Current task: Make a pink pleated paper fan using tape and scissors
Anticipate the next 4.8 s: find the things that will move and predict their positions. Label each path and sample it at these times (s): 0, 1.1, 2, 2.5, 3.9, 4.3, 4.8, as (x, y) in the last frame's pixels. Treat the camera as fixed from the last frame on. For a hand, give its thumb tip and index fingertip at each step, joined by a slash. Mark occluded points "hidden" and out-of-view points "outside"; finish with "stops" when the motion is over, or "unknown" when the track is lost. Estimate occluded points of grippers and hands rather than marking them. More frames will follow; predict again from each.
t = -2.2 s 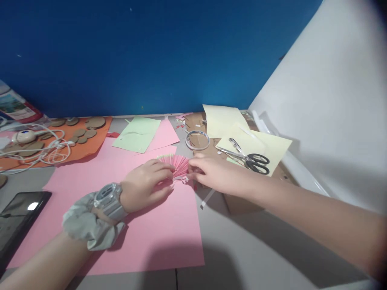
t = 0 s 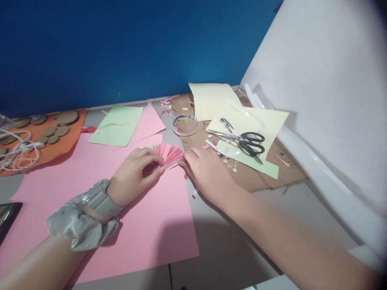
pink pleated paper fan: (168, 155) (168, 154) (168, 154) (168, 154) (176, 158) (179, 156) (179, 155)
left hand: (163, 169)/(165, 165) (164, 168)/(165, 165) (164, 169)/(165, 165) (164, 169)/(166, 165) (174, 161)/(173, 162) (174, 160)/(173, 160) (177, 158)/(175, 159)
right hand: (183, 163)/(187, 165) (184, 159)/(186, 165) (181, 159)/(187, 164) (181, 159)/(187, 162) (182, 157)/(184, 161) (182, 157)/(183, 160) (186, 155)/(183, 159)

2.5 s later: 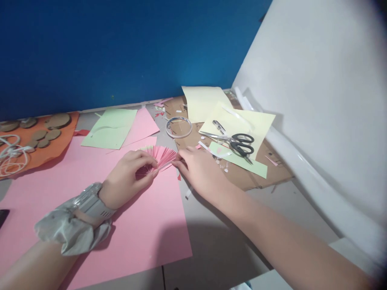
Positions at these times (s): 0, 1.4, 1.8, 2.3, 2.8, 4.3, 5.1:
pink pleated paper fan: (161, 156) (170, 160) (173, 158) (173, 157) (173, 156) (144, 177) (133, 170)
white strip of tape: (166, 165) hidden hidden hidden (177, 159) (158, 180) (159, 182)
left hand: (158, 170)/(159, 167) (168, 162)/(167, 163) (168, 162)/(167, 162) (171, 160)/(169, 161) (170, 160)/(170, 160) (153, 179)/(155, 174) (155, 184)/(165, 169)
right hand: (174, 161)/(181, 164) (176, 159)/(177, 162) (176, 159)/(176, 162) (179, 157)/(177, 160) (184, 155)/(185, 158) (169, 181)/(163, 184) (167, 182)/(163, 183)

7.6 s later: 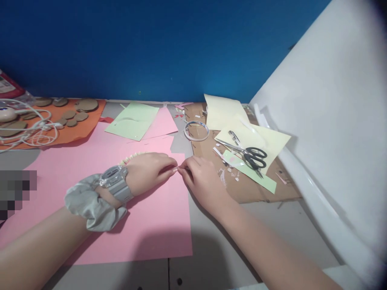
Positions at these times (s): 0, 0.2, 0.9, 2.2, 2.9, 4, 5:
pink pleated paper fan: (138, 157) (136, 157) (136, 157) (136, 157) (161, 143) (140, 202) (155, 199)
white strip of tape: hidden hidden hidden (182, 166) hidden (168, 180) (184, 176)
left hand: (175, 169)/(176, 169) (175, 169)/(176, 170) (174, 169)/(173, 172) (174, 169)/(172, 172) (185, 167)/(178, 167) (186, 164)/(177, 169) (198, 156)/(194, 166)
right hand: (181, 169)/(183, 171) (181, 169)/(182, 170) (181, 169)/(182, 170) (191, 163)/(191, 167) (189, 164)/(189, 167) (195, 160)/(191, 162) (201, 153)/(200, 155)

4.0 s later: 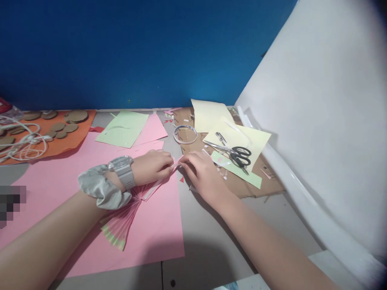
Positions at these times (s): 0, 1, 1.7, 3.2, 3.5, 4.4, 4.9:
pink pleated paper fan: (132, 208) (145, 203) (142, 208) (116, 154) (111, 160) stops
black-handled scissors: (232, 153) (232, 153) (232, 153) (232, 153) (232, 153) (236, 141) (218, 154)
white strip of tape: (158, 184) (173, 179) (170, 181) hidden hidden hidden hidden
left hand: (176, 168)/(168, 173) (184, 159)/(182, 169) (185, 159)/(180, 171) (177, 162)/(170, 169) (176, 159)/(169, 170) (176, 151)/(174, 158) (181, 149)/(181, 157)
right hand: (183, 163)/(180, 165) (186, 156)/(187, 158) (188, 154)/(192, 163) (189, 160)/(180, 155) (213, 155)/(209, 152) (240, 150)/(240, 148) unknown

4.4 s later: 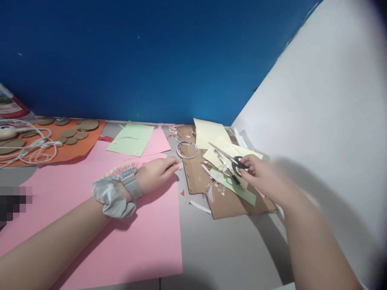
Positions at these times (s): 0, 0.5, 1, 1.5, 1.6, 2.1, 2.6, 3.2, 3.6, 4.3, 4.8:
pink pleated paper fan: (123, 169) (125, 168) (125, 169) (123, 168) (123, 168) (135, 166) stops
black-handled scissors: (233, 160) (218, 169) (193, 183) (192, 182) (192, 183) (191, 182) (191, 180) (194, 185) (193, 183) stops
left hand: (180, 165)/(178, 172) (186, 165)/(185, 172) (186, 167)/(186, 174) (185, 168)/(186, 175) (185, 168)/(186, 175) (185, 169)/(185, 174) (186, 166)/(182, 174) (188, 169)/(186, 176) stops

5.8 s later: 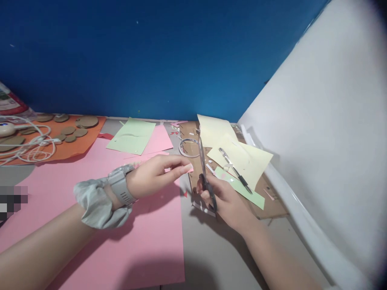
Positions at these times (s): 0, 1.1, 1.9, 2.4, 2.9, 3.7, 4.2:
black-handled scissors: (204, 176) (199, 179) stops
right hand: (198, 191)/(202, 195) (202, 194)/(211, 193) stops

